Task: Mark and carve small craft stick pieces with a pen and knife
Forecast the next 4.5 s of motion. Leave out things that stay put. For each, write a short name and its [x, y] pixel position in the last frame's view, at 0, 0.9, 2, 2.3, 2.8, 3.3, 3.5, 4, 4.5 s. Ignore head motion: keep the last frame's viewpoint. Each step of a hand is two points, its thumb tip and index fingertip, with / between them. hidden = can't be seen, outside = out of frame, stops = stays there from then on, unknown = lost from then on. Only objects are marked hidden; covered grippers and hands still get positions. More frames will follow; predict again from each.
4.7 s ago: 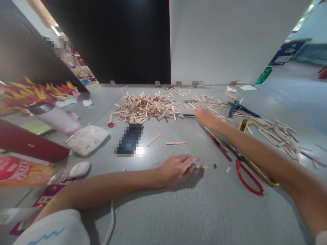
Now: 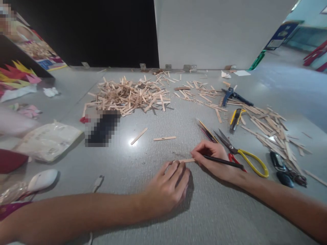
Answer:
black pen: [221, 161] [216, 157] [215, 157] [215, 157] [210, 155] [210, 155] stops
right hand: [190, 150]/[196, 158] [187, 154]/[198, 166] [185, 156]/[196, 166] [186, 156]/[197, 166] [183, 156]/[195, 165] [182, 156]/[195, 165] [182, 156]/[196, 165] [181, 156]/[196, 165] [185, 156]/[195, 165]

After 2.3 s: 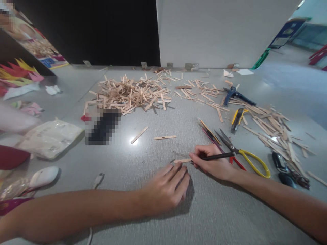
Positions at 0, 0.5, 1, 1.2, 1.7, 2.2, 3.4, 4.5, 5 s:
left hand: [185, 185]/[187, 175] [186, 185]/[188, 175] [186, 186]/[189, 174] [186, 186]/[188, 175] [186, 185]/[188, 175] [187, 184]/[188, 175] [186, 185]/[188, 175] [174, 192]/[189, 192] unknown

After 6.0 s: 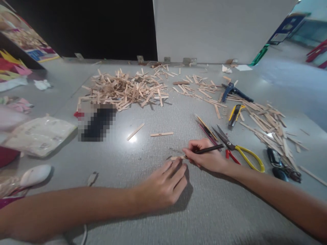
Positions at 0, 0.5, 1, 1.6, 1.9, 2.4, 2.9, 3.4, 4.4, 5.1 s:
black pen: [206, 150] [207, 151] [206, 151] [206, 150] [205, 151] [205, 150] [211, 139] [211, 139] [212, 143] [211, 143]
wooden craft stick: [182, 157] [182, 157] [182, 157] [182, 157] [182, 157] [182, 157] [183, 156] [188, 161] [185, 160] [185, 167]
left hand: [182, 181]/[182, 176] [182, 179]/[183, 174] [181, 180]/[181, 175] [181, 179]/[181, 175] [181, 179]/[181, 175] [182, 180]/[182, 175] [182, 182]/[185, 171] [179, 180]/[188, 167] [170, 165]/[177, 161] [175, 167]/[181, 169]
right hand: [178, 150]/[192, 159] [179, 153]/[191, 161] [178, 152]/[191, 161] [178, 150]/[191, 160] [178, 150]/[192, 160] [178, 150]/[193, 160] [186, 137]/[196, 148] [186, 138]/[195, 148] [182, 142]/[194, 151] [182, 142]/[194, 151]

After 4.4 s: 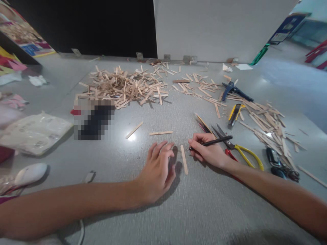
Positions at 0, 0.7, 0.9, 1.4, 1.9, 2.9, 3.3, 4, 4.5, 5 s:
black pen: [212, 142] [211, 143] [211, 143] [207, 151] [204, 152] stops
wooden craft stick: [184, 159] [184, 166] [183, 165] stops
left hand: [169, 164]/[177, 160] [174, 166]/[181, 168] [175, 166]/[183, 163] [186, 177]/[181, 148] [187, 179]/[181, 146] [188, 179]/[181, 150] stops
right hand: [182, 141]/[194, 150] [182, 141]/[193, 150] [182, 142]/[194, 150] [178, 150]/[191, 159] [177, 152]/[189, 161] stops

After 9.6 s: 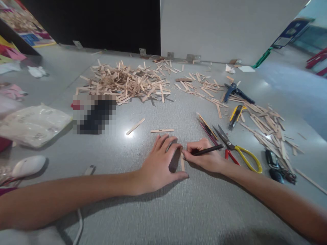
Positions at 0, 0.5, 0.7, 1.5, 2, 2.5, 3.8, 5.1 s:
black pen: [204, 150] [205, 150] [205, 152] [204, 152] [205, 151] [215, 143] [215, 143] [210, 152]
wooden craft stick: [182, 161] [183, 161] [183, 161] [183, 162] [183, 162] [183, 162] [184, 162] [178, 155]
left hand: [188, 178]/[182, 148] [187, 177]/[182, 149] [187, 177]/[182, 149] [188, 178]/[182, 149] [188, 178]/[182, 149] [179, 153]/[178, 141] [170, 153]/[176, 158] [182, 171]/[178, 147]
right hand: [181, 151]/[195, 159] [180, 151]/[194, 160] [180, 152]/[193, 160] [181, 152]/[195, 159] [180, 152]/[195, 160] [187, 137]/[196, 148] [186, 136]/[195, 146] [179, 148]/[189, 153]

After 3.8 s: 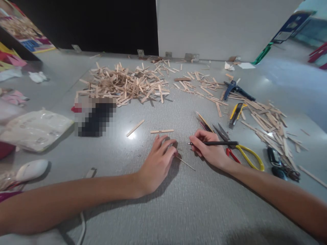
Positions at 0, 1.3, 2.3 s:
black pen: [215, 143] [210, 152] [206, 150]
wooden craft stick: [184, 162] [179, 155] [182, 159]
left hand: [170, 154]/[176, 158] [183, 171]/[178, 148] [187, 175]/[184, 150]
right hand: [185, 136]/[195, 146] [179, 149]/[189, 153] [179, 150]/[190, 159]

